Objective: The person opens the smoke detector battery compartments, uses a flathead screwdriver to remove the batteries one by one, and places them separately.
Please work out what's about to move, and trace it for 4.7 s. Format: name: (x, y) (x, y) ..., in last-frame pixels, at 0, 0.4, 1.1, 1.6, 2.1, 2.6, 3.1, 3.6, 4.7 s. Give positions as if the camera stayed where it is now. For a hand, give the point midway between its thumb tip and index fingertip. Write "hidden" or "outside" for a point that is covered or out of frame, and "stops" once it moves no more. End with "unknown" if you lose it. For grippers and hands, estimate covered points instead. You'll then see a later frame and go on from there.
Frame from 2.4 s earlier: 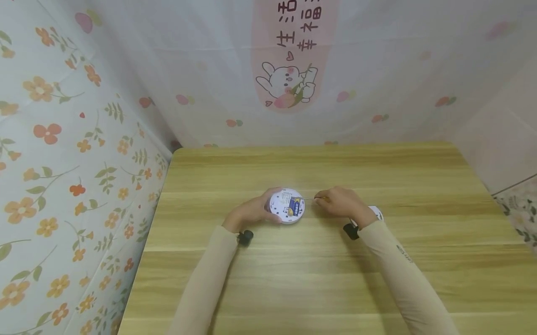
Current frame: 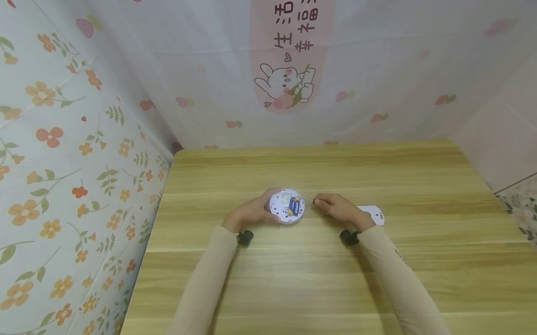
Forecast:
yellow-handled screwdriver: (315, 201) (320, 198) (347, 197) (353, 197) stops
right hand: (317, 205) (321, 201) (347, 198) (355, 199) (355, 199) (355, 199) (354, 194) (349, 189) (310, 197)

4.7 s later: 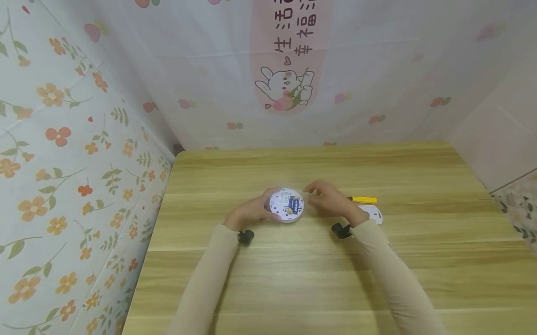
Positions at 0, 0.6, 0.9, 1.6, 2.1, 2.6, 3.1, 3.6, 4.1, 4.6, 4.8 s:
blue and yellow battery: (296, 205) (296, 205) (296, 205) (296, 205) (296, 205) (297, 204) (296, 204) (298, 203) (314, 200) (330, 209) (335, 212)
right hand: (309, 196) (301, 200) (300, 201) (300, 201) (300, 200) (301, 199) (301, 199) (304, 196) (320, 194) (334, 201) (338, 205)

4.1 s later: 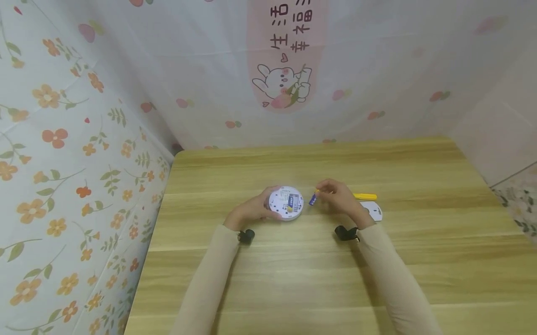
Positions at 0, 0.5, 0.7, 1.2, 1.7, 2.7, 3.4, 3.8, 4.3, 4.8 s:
blue and yellow battery: (314, 197) (329, 206) (334, 209) (339, 212) stops
right hand: (320, 192) (333, 198) (338, 202) (341, 205) (340, 206) (338, 196) (316, 194) (303, 201) (294, 207) (293, 208)

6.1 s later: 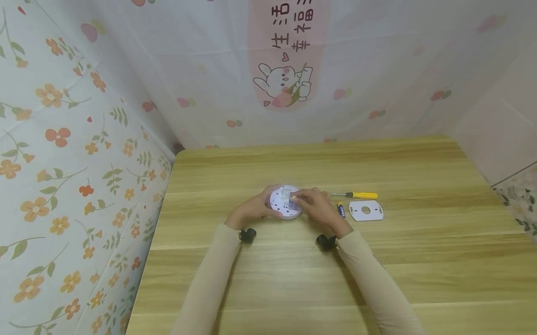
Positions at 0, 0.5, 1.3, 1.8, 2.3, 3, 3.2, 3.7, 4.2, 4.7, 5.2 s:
blue and yellow battery: (294, 198) (303, 194) (330, 200) (330, 206) (330, 208) stops
right hand: (295, 200) (308, 194) (334, 198) (334, 207) (335, 213) (333, 216) (332, 216) (334, 214) (339, 206) (352, 200) (359, 207)

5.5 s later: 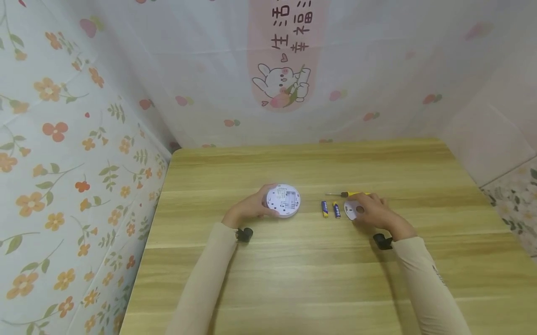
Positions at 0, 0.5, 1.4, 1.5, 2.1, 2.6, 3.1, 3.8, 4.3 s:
white smoke detector cover plate: (355, 209) (354, 209) (355, 208) (352, 207) (331, 196) (313, 195) (291, 196) (277, 198) (274, 198)
right hand: (355, 209) (355, 211) (354, 209) (353, 207) (332, 197) (313, 195) (295, 196) (280, 201) (276, 200)

